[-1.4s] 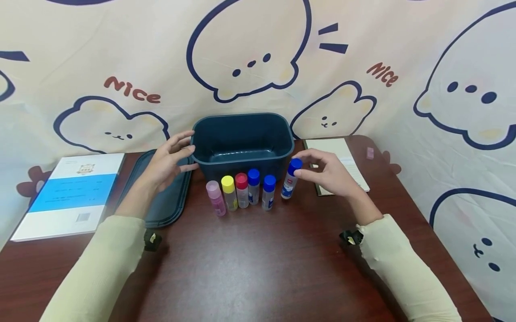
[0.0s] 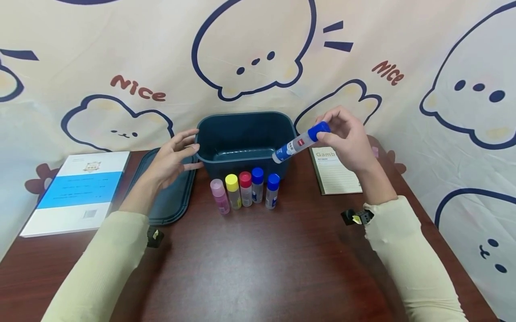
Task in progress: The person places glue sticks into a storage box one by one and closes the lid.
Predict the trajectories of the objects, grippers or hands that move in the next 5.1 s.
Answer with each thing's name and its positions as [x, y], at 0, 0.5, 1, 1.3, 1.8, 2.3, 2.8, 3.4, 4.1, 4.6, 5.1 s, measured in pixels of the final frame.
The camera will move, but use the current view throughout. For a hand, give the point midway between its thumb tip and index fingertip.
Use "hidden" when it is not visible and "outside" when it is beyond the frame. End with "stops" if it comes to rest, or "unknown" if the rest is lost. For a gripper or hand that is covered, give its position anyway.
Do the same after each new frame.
blue-capped glue stick: [301, 142] [293, 133] [286, 130] [281, 130] [271, 131] [263, 131] [260, 130] [258, 134] stops
right hand: [314, 128] [304, 121] [292, 116] [283, 114] [267, 115] [258, 116] [253, 116] [251, 120] [252, 124] [252, 122] [252, 118]

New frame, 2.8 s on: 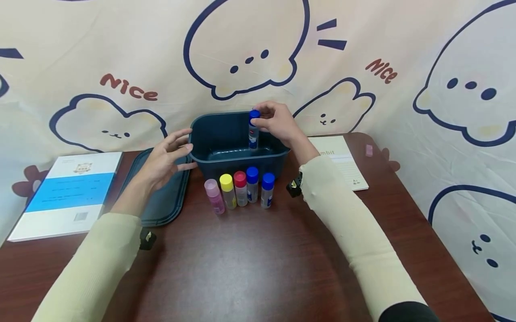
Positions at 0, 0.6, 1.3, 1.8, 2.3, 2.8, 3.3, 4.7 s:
right hand: [247, 115] [245, 120] [247, 123] [246, 121] [247, 117] [249, 112] [253, 115] [255, 160]

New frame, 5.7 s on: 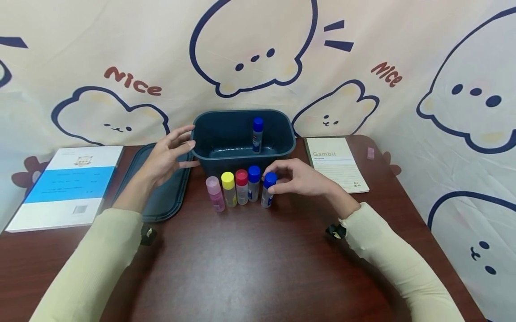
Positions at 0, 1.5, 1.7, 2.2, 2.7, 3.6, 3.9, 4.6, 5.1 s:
blue-capped glue stick: [268, 190] [278, 165] [280, 156] [285, 137] [280, 126] [267, 129] [265, 130] [259, 135] [257, 139]
right hand: [261, 183] [272, 150] [275, 140] [286, 118] [282, 109] [263, 112] [259, 113] [250, 122] [249, 127]

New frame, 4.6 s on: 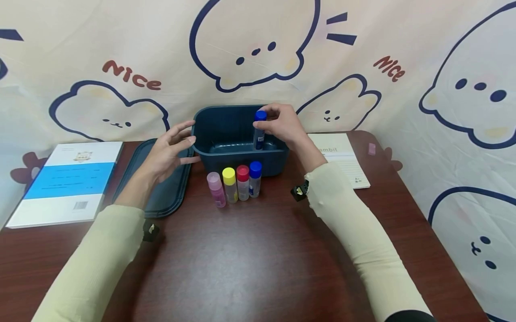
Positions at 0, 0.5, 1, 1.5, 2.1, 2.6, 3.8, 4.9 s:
right hand: [251, 117] [249, 123] [248, 130] [248, 130] [248, 127] [251, 124] [256, 133] [250, 159]

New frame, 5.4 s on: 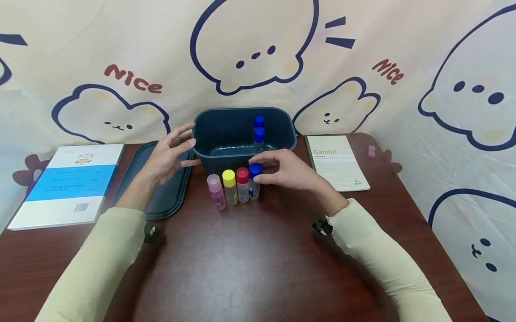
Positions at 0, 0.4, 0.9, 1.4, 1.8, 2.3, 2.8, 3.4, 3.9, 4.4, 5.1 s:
blue-capped glue stick: [254, 182] [254, 181] [255, 181] [261, 176] [263, 168] [270, 151] [267, 142] [266, 134] [269, 136] [269, 138] [264, 143]
right hand: [247, 171] [246, 172] [249, 173] [254, 164] [258, 153] [267, 132] [269, 125] [274, 121] [268, 125] [264, 127] [254, 136]

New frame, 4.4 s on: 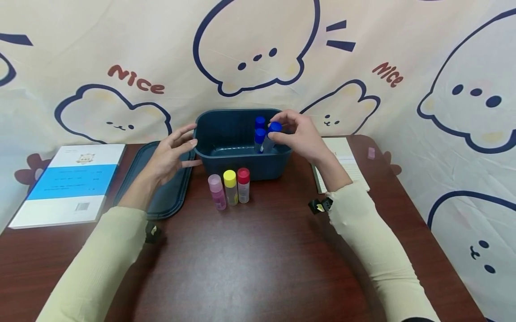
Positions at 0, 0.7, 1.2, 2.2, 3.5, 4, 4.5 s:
blue-capped glue stick: [270, 139] [265, 144] [262, 146] stops
right hand: [265, 128] [256, 137] [253, 140] [253, 144] [255, 132] [269, 117] [284, 114]

